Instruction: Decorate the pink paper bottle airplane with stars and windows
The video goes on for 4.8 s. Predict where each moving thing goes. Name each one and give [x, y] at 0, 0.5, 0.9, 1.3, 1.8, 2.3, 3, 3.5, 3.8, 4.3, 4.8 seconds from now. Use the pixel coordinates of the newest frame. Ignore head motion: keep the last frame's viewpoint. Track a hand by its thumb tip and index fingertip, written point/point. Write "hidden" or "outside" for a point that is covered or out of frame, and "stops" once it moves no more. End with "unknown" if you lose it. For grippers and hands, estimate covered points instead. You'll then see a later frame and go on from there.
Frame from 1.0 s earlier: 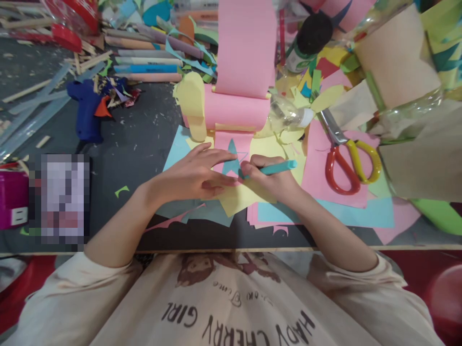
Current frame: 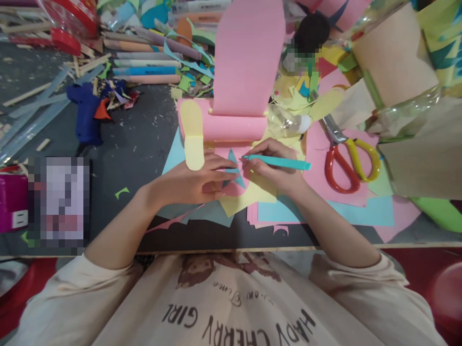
teal marker pen: [277, 161] [268, 166] [267, 169] [269, 170] [269, 173] [268, 172] [270, 175] [273, 169] [272, 172] [270, 178] [267, 177]
right hand: [249, 160]/[251, 159] [243, 167]/[243, 169] [243, 169]/[245, 172] [244, 173]/[248, 176] [245, 174]/[248, 177] [244, 171]/[246, 172] [244, 176]/[245, 175] [245, 169]/[247, 169] [244, 173]/[250, 176] [243, 173]/[248, 178] [243, 171]/[246, 177]

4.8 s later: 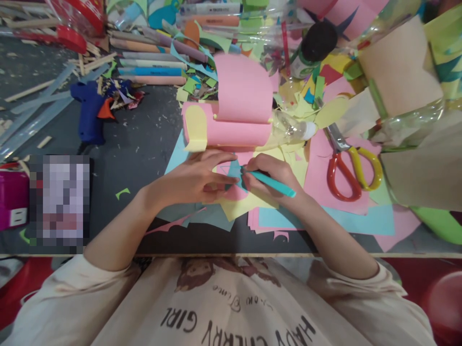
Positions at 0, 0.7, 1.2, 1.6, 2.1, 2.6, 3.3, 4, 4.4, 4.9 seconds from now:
teal marker pen: [270, 182] [279, 168] [275, 172] [274, 175] [274, 177] [276, 177] [275, 178] [278, 173] [277, 176] [276, 180]
right hand: [246, 175]/[248, 181] [248, 168]/[250, 169] [248, 172]/[250, 174] [251, 174]/[253, 180] [251, 174]/[255, 181] [251, 175]/[255, 183] [254, 176]/[259, 182] [258, 167]/[263, 174] [250, 178]/[254, 177] [250, 178]/[254, 179]

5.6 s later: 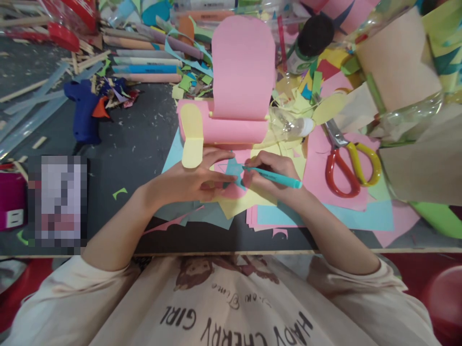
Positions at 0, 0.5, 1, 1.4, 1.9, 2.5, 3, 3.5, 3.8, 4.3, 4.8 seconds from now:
teal marker pen: [273, 177] [274, 177] [275, 177] [274, 175] [287, 163] [278, 172] [277, 172] [277, 171] [278, 170] [273, 172] [274, 166]
left hand: [223, 191]/[235, 183] [221, 189]/[236, 182] [221, 190]/[235, 183] [220, 190]/[236, 183] [224, 192]/[236, 184] [223, 190]/[235, 182] [221, 191]/[236, 183] [224, 192]/[234, 182] [219, 189]/[233, 182] [221, 189]/[235, 181] [216, 173]/[223, 179]
right hand: [247, 175]/[251, 177] [248, 174]/[255, 178] [251, 176]/[256, 179] [252, 175]/[256, 180] [259, 157]/[262, 167] [251, 174]/[254, 175] [252, 173]/[255, 176] [252, 172]/[255, 176] [256, 170]/[259, 174] [251, 170]/[253, 174] [246, 162]/[250, 164]

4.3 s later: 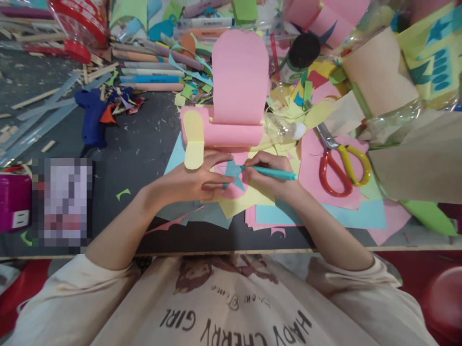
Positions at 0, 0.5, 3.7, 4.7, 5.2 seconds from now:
teal marker pen: [269, 172] [270, 166] [251, 171] [249, 174] [253, 167]
left hand: [221, 190]/[234, 182] [216, 174]/[222, 180] [214, 177]/[209, 181] stops
right hand: [249, 171]/[251, 175] [244, 163]/[247, 165] [229, 170]/[233, 176] [228, 173]/[233, 180] [231, 167]/[229, 168]

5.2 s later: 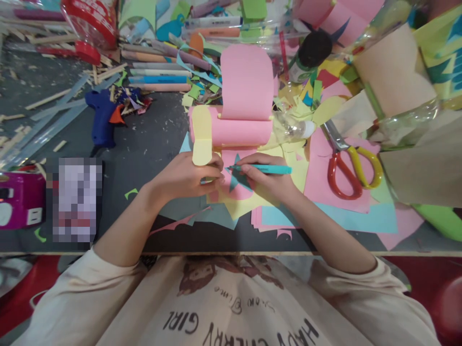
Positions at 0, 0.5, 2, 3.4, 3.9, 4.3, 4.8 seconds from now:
teal marker pen: [261, 168] [258, 173] [258, 174] [264, 173] [260, 177] stops
right hand: [238, 168]/[236, 169] [235, 173]/[236, 178] [237, 173]/[238, 179] [239, 169]/[234, 172] [237, 176]/[239, 184] [237, 174]/[242, 183] [238, 174]/[244, 182]

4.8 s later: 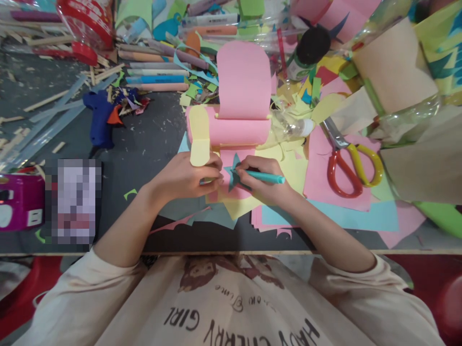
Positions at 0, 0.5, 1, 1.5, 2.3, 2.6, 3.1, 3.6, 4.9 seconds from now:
teal marker pen: [259, 176] [260, 175] [285, 159] [267, 170] [275, 167] [271, 170] [279, 160] [277, 164] [274, 162]
teal marker cap: [205, 182] [206, 182] [206, 181] [205, 182] [205, 181] [202, 178] [183, 183] [196, 182] [219, 160]
left hand: [220, 177]/[215, 180] [220, 177]/[216, 181] [219, 177]/[216, 181] [220, 179]/[217, 182] [219, 177]/[216, 181] [218, 177]/[215, 182] [188, 182]/[188, 184] [208, 185]/[210, 185] [224, 161]/[228, 156]
right hand: [237, 173]/[243, 181] [238, 172]/[244, 180] [260, 149]/[261, 165] [244, 167]/[244, 174] [254, 168]/[255, 174] [250, 171]/[254, 179] [264, 156]/[258, 159] [265, 158]/[260, 160] [268, 160]/[261, 160]

